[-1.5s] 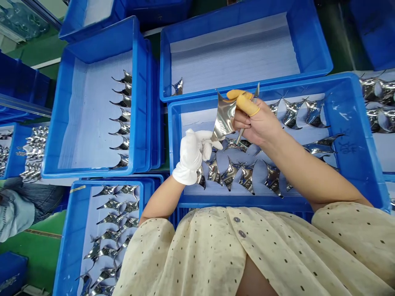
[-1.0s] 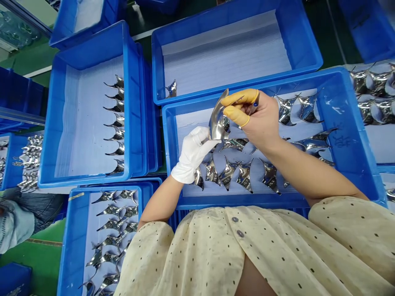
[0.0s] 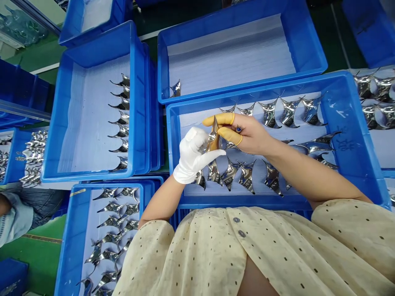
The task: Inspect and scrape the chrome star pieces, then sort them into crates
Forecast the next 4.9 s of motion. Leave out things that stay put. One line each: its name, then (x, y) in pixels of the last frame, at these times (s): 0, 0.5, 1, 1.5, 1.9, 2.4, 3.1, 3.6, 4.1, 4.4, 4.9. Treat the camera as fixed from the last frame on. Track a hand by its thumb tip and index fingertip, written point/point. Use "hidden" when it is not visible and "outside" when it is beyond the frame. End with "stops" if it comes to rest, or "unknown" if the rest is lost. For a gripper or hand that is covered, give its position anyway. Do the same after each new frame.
chrome star piece: (214, 136) (214, 135) (182, 123) (163, 107) (61, 87) (101, 54) (123, 69) stops
chrome star piece: (229, 111) (229, 111) (229, 111) (229, 111) (229, 111) (229, 111) (229, 111) (204, 112) (177, 136) (195, 127) (199, 128)
thin metal scraper with blue end: (238, 130) (240, 127) (246, 114) (204, 130) (176, 154) hidden hidden (228, 119) (231, 142) (244, 117) (239, 119)
left hand: (226, 153)/(207, 144) (225, 151)/(210, 142) (187, 118)/(193, 124) (156, 118)/(175, 116) (85, 108)/(82, 112) (98, 55)/(94, 55) (119, 30)/(107, 33) (200, 144)/(203, 142) (218, 150)/(222, 124) (223, 138)/(214, 125) (225, 142)/(214, 131)
right hand: (216, 133)/(204, 129) (214, 132)/(204, 127) (221, 119)/(215, 106) (187, 134)/(181, 135) (158, 155)/(135, 153) unknown

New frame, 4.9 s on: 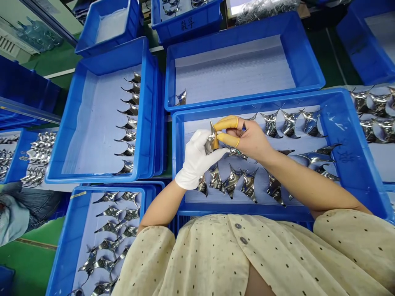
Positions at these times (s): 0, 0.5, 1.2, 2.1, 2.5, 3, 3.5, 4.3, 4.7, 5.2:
chrome star piece: (212, 139) (212, 141) (210, 136) (225, 124) (220, 129) (200, 110) (194, 78) (195, 96) stops
chrome star piece: (252, 119) (252, 119) (252, 119) (252, 119) (252, 119) (252, 119) (252, 119) (274, 120) hidden hidden
thin metal scraper with blue end: (243, 129) (244, 130) (243, 141) (264, 117) (265, 119) (237, 123) hidden hidden (252, 129) (238, 129)
left hand: (229, 150)/(218, 140) (228, 152)/(217, 136) (208, 136)/(214, 143) (222, 144)/(221, 136) (212, 142)/(211, 129) (203, 127)/(200, 139) (196, 118)/(198, 119) (198, 118)/(199, 120) (209, 136)/(212, 116) (223, 155)/(223, 131)
right hand: (217, 137)/(212, 131) (217, 139)/(212, 132) (214, 146)/(216, 132) (231, 114)/(229, 111) (228, 115)/(229, 113) (206, 129)/(205, 113) (203, 92)/(202, 90) (241, 137)/(242, 131) (232, 146)/(237, 140) (221, 147)/(225, 136)

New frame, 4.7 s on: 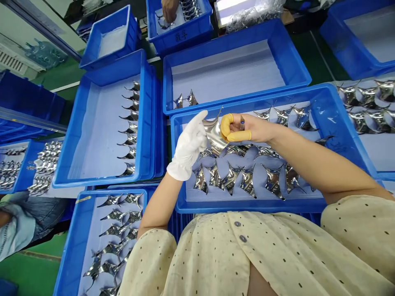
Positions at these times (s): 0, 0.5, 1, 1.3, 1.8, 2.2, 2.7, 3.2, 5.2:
chrome star piece: (214, 134) (200, 140) (205, 141) (196, 145) (199, 145) (199, 145) (193, 140) (203, 128) (109, 168)
thin metal scraper with blue end: (242, 124) (230, 125) (229, 130) (226, 135) (230, 127) (233, 123) (232, 131) (235, 121) (204, 141)
left hand: (203, 133)/(206, 116) (217, 149)/(217, 128) (222, 154)/(210, 127) (218, 155)/(204, 130) (220, 159)/(208, 133) (219, 158)/(209, 131) (201, 141)/(203, 140) (184, 147)/(203, 142) (108, 158)/(93, 164)
right hand: (225, 141)/(230, 135) (215, 143)/(219, 133) (209, 137)/(210, 129) (205, 138)/(203, 129) (208, 131)/(198, 129) (206, 129)/(202, 130) (206, 143)/(201, 137) (217, 106)/(214, 110) (197, 147)/(199, 142)

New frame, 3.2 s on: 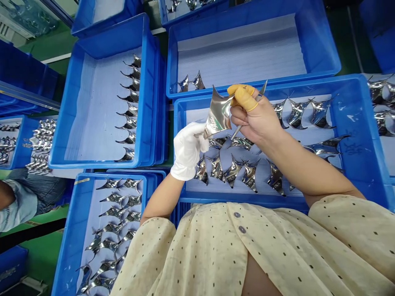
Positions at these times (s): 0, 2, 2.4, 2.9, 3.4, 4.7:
chrome star piece: (219, 113) (108, 151) stops
chrome star piece: (216, 143) (209, 143) (200, 137) (221, 113) (212, 121) (211, 118)
thin metal scraper with blue end: (250, 110) (208, 131) (213, 124) (260, 110) (241, 122) (247, 134)
left hand: (191, 136)/(211, 132) (107, 142)/(91, 147) (176, 139)/(171, 123) (231, 128)/(214, 131) (235, 140)/(217, 134) (210, 120)/(213, 129)
right hand: (234, 89)/(226, 95) (201, 136)/(203, 131) (192, 133)/(194, 131) (226, 112)/(223, 112) (216, 121)/(209, 124) (213, 135)/(213, 129)

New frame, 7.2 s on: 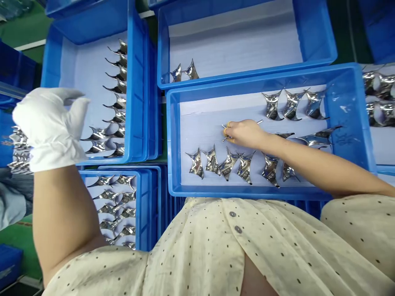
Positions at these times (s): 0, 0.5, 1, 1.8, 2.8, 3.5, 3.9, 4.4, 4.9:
chrome star piece: (230, 133) (224, 103) (227, 108) (216, 112) (219, 116) (211, 115) (215, 117) stops
thin metal scraper with blue end: (254, 124) (275, 96) (268, 99) (254, 97) (247, 113) (244, 118) (244, 113) stops
left hand: (96, 102)/(92, 101) (231, 114)/(215, 113) (249, 124)/(222, 123) (218, 106)/(219, 110) (223, 109)/(220, 114) (212, 105)/(215, 113) (217, 107)/(216, 115) stops
right hand: (228, 137)/(227, 137) (232, 108)/(230, 94) (231, 98)/(226, 94) (237, 101)/(226, 90) (230, 116)/(225, 117) (229, 121)/(225, 122) (227, 119)/(223, 118) stops

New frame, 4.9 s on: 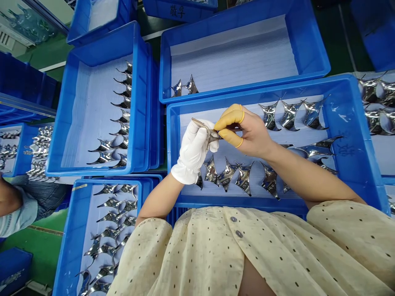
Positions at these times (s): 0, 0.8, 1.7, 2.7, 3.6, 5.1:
chrome star piece: (207, 132) (212, 134) (216, 127) (220, 132) (218, 136) (207, 136)
thin metal scraper with blue end: (233, 128) (244, 117) (252, 118) (259, 118) (257, 122) (232, 134)
left hand: (207, 124)/(209, 128) (209, 130)/(210, 131) (211, 138)/(212, 131) (228, 148)/(220, 130) (227, 152)/(217, 125) (210, 134)/(210, 132)
right hand: (218, 133)/(216, 132) (229, 136)/(223, 122) (224, 123)/(225, 116) (226, 124)/(219, 120) (225, 128)/(218, 123) (215, 140)/(218, 139)

